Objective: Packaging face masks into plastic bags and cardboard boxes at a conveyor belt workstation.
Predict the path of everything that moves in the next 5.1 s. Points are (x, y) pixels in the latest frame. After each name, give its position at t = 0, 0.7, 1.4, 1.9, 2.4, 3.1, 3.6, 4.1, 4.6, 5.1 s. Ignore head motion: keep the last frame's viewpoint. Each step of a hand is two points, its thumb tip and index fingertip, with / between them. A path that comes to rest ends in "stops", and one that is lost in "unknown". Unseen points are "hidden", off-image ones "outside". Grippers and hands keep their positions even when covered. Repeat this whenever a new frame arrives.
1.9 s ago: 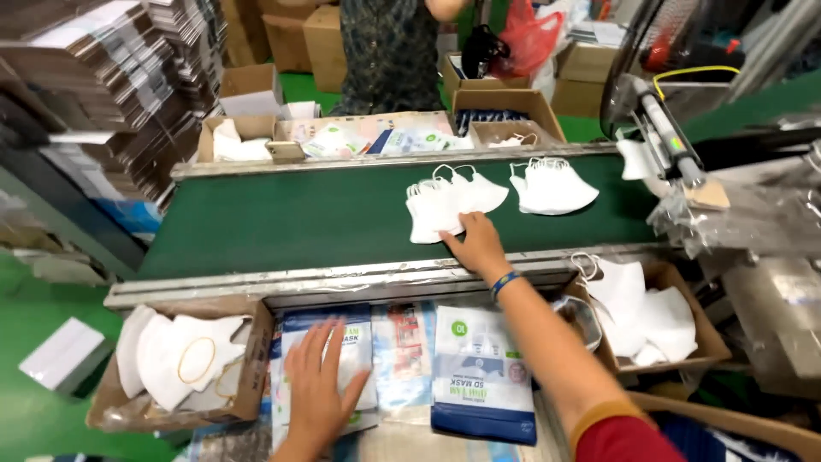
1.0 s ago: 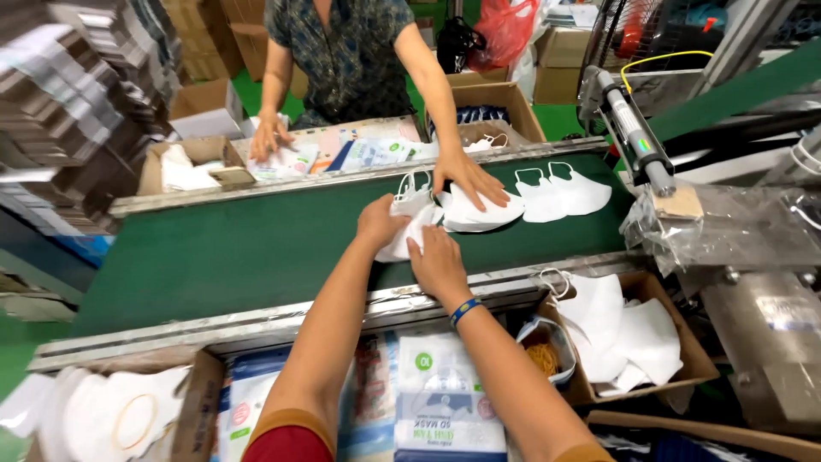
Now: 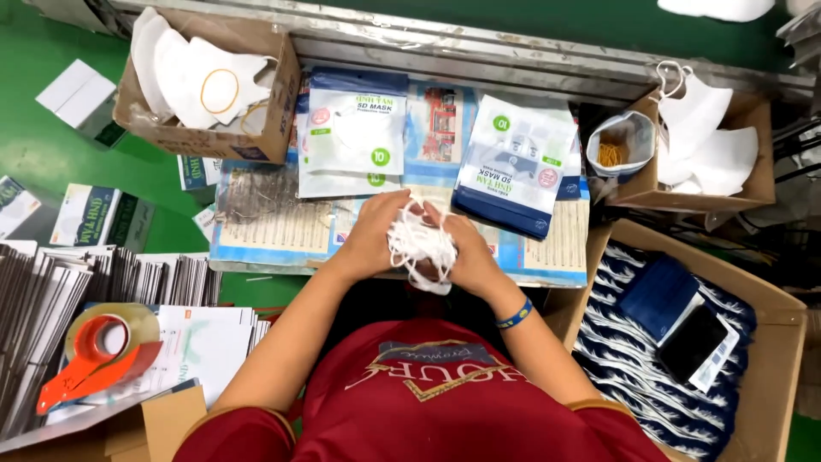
stack of white face masks: (421, 244) (444, 248) (470, 282) (467, 225) (459, 207) hidden hidden hidden hidden hidden
blue and white mask bag: (516, 164) (516, 164) (495, 160) (503, 162) (481, 210) (459, 329) (469, 319) (459, 296) (430, 293) (318, 115)
left hand: (416, 249)/(408, 197) (413, 264)/(412, 215) (473, 276)/(472, 245) (450, 222)/(457, 212) (444, 223)/(458, 208) (446, 310)/(446, 281) (443, 303)/(432, 297) (428, 271)/(419, 255) (403, 243)/(396, 235) (352, 179)/(332, 129)
right hand: (420, 262)/(425, 212) (433, 276)/(426, 247) (501, 195)/(501, 183) (501, 195)/(490, 187) (448, 232)/(456, 188) (466, 305)/(464, 298) (492, 289)/(488, 276) (495, 252)/(494, 248) (463, 233)/(459, 231) (360, 127)/(379, 107)

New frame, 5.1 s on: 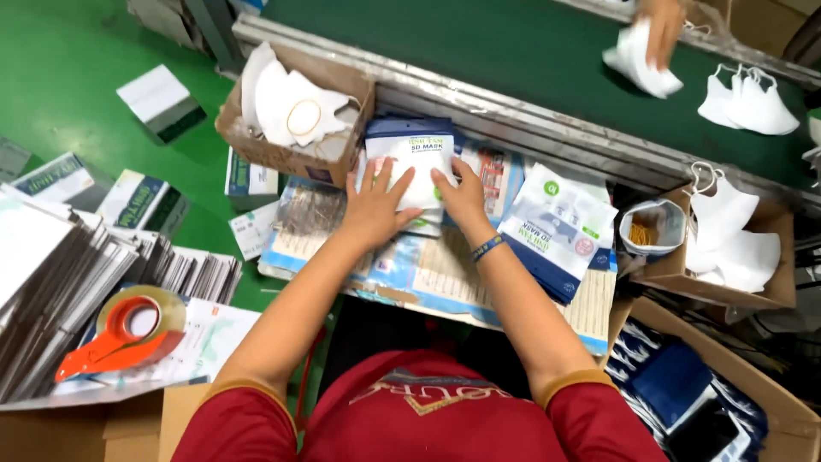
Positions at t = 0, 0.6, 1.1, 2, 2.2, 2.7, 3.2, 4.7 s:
blue and white mask bag: (410, 164) (384, 141) (387, 174) stops
stack of white face masks: (749, 105) (749, 105) (749, 105) (749, 105) (749, 105) (749, 105) (749, 105) (657, 181)
left hand: (420, 223)/(411, 177) (387, 198)/(396, 147) (399, 255)/(387, 231) (404, 272)/(396, 254) (409, 276)/(402, 256) (411, 275)/(405, 254) (413, 261)/(407, 241) (501, 226)/(501, 126)
right hand: (433, 179)/(451, 164) (433, 261)/(443, 238) (428, 291)/(436, 258) (474, 266)/(478, 241) (589, 180)/(605, 159) (555, 253)/(557, 226) (637, 234)/(637, 234) (537, 230)/(526, 198)

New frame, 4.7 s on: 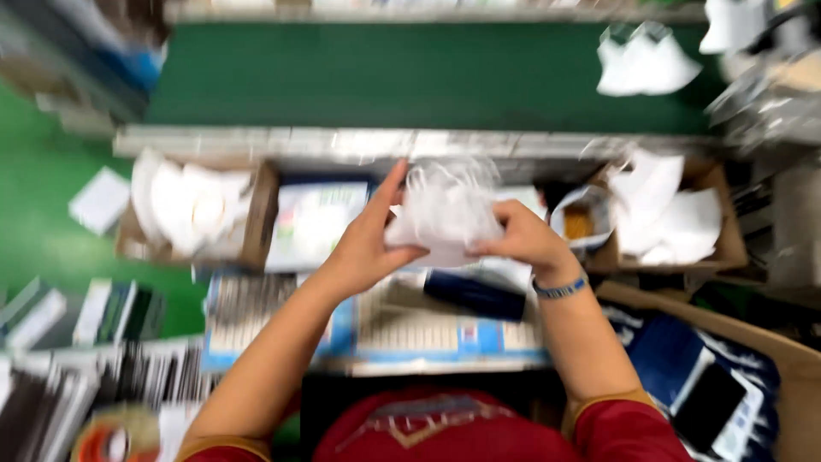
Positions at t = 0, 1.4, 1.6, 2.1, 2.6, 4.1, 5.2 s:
stack of white face masks: (445, 216) (357, 367) (357, 372) (362, 356) (467, 388) hidden hidden
blue and white mask bag: (488, 272) (488, 272) (488, 272) (488, 272) (476, 267) (429, 396) (330, 233)
left hand: (422, 256)/(399, 164) (386, 328)/(381, 293) (383, 329)/(382, 292) (369, 353)/(374, 336) (479, 382)/(483, 356) (458, 413)/(463, 386) (342, 209)/(336, 185)
right hand: (472, 249)/(459, 219) (396, 333)/(398, 310) (395, 332)/(400, 312) (505, 295)/(503, 279) (505, 290)/(502, 276) (424, 421)/(414, 374) (504, 315)/(500, 305)

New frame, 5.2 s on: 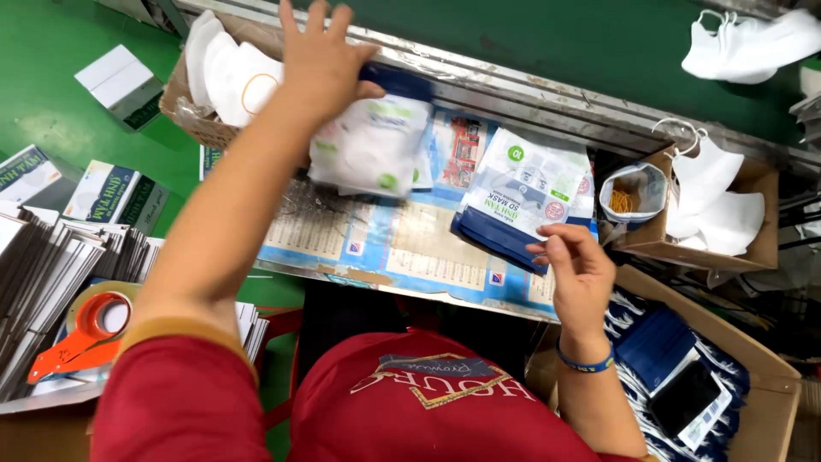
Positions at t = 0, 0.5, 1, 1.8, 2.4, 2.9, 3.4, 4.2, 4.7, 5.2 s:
blue and white mask bag: (372, 132) (363, 107) (368, 136) stops
stack of white face masks: (741, 49) (741, 49) (741, 49) (741, 49) (741, 49) (741, 49) (741, 49) outside outside (441, 249)
left hand: (389, 109)/(385, 80) (404, 164)/(400, 119) (418, 254)/(414, 234) unknown
right hand: (552, 242)/(548, 232) (525, 236)/(554, 222) (534, 235)/(565, 216) (550, 249)/(589, 226) (536, 253)/(572, 227) (535, 250)/(571, 228) (546, 231)/(590, 200) (547, 32)/(564, 12) (521, 37)/(540, 16) (454, 289)/(450, 227)

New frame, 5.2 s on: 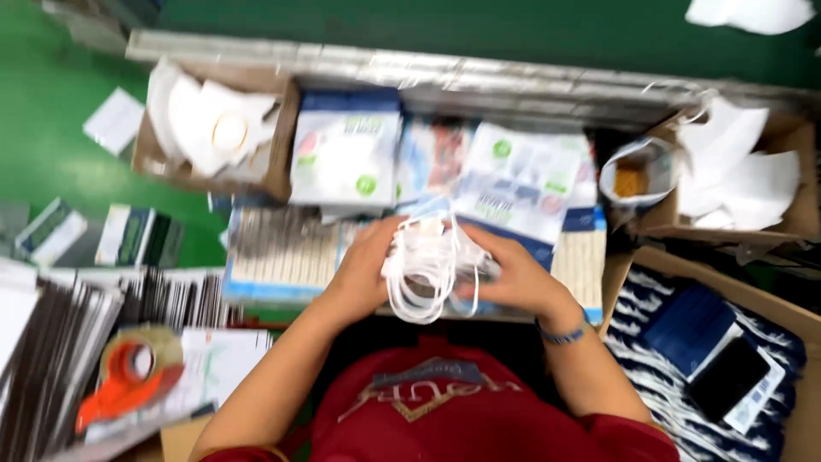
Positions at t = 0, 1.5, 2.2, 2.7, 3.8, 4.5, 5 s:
stack of white face masks: (431, 261) (483, 320) (472, 302) (437, 259) hidden hidden hidden
blue and white mask bag: (516, 190) (515, 186) (520, 189) (513, 221) (489, 361) (473, 327) (445, 309)
left hand: (421, 275)/(413, 221) (497, 306)/(495, 276) (473, 264)/(495, 243) (461, 248)/(473, 226) (458, 373)/(467, 370) (440, 328)/(429, 316) (399, 310)/(390, 303)
right hand: (453, 298)/(444, 233) (528, 226)/(529, 217) (540, 207)/(518, 198) (480, 248)/(478, 206) (477, 351)/(476, 337) (510, 304)/(522, 314) (492, 278)/(493, 273)

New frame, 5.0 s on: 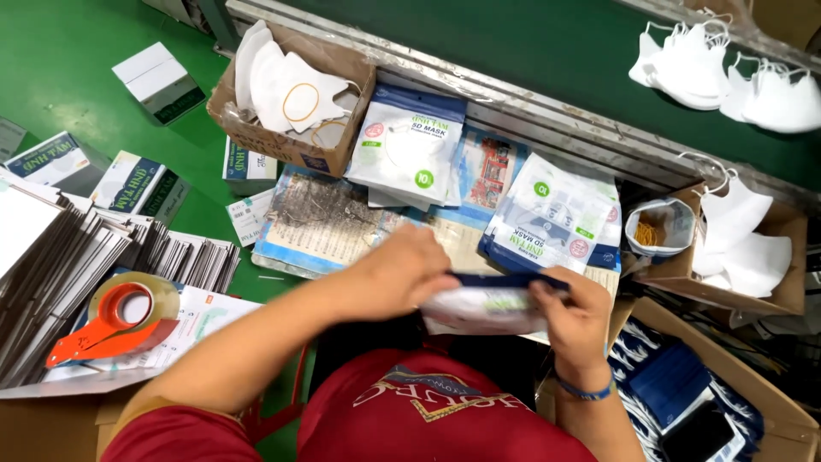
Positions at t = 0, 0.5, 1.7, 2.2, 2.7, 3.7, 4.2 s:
blue and white mask bag: (490, 303) (417, 139) (206, 318) (49, 338) (43, 335) hidden hidden
pile of filled mask bags: (407, 150) (412, 152) (216, 318) (53, 339) (47, 337) hidden hidden
stack of white face masks: (774, 99) (774, 99) (774, 99) (774, 99) (774, 99) (774, 99) (732, 39)
left hand: (452, 292)/(441, 284) (405, 154)/(376, 118) (205, 322)/(204, 265) (23, 348)/(25, 341) (39, 299)/outside (394, 239)/(394, 209) (429, 245)/(426, 218)
right hand: (536, 286)/(537, 281) (444, 140)/(461, 158) (369, 364)/(357, 265) (390, 338)/(373, 298) (391, 340)/(377, 299) (542, 294)/(543, 257) (724, 65)/(759, 67)

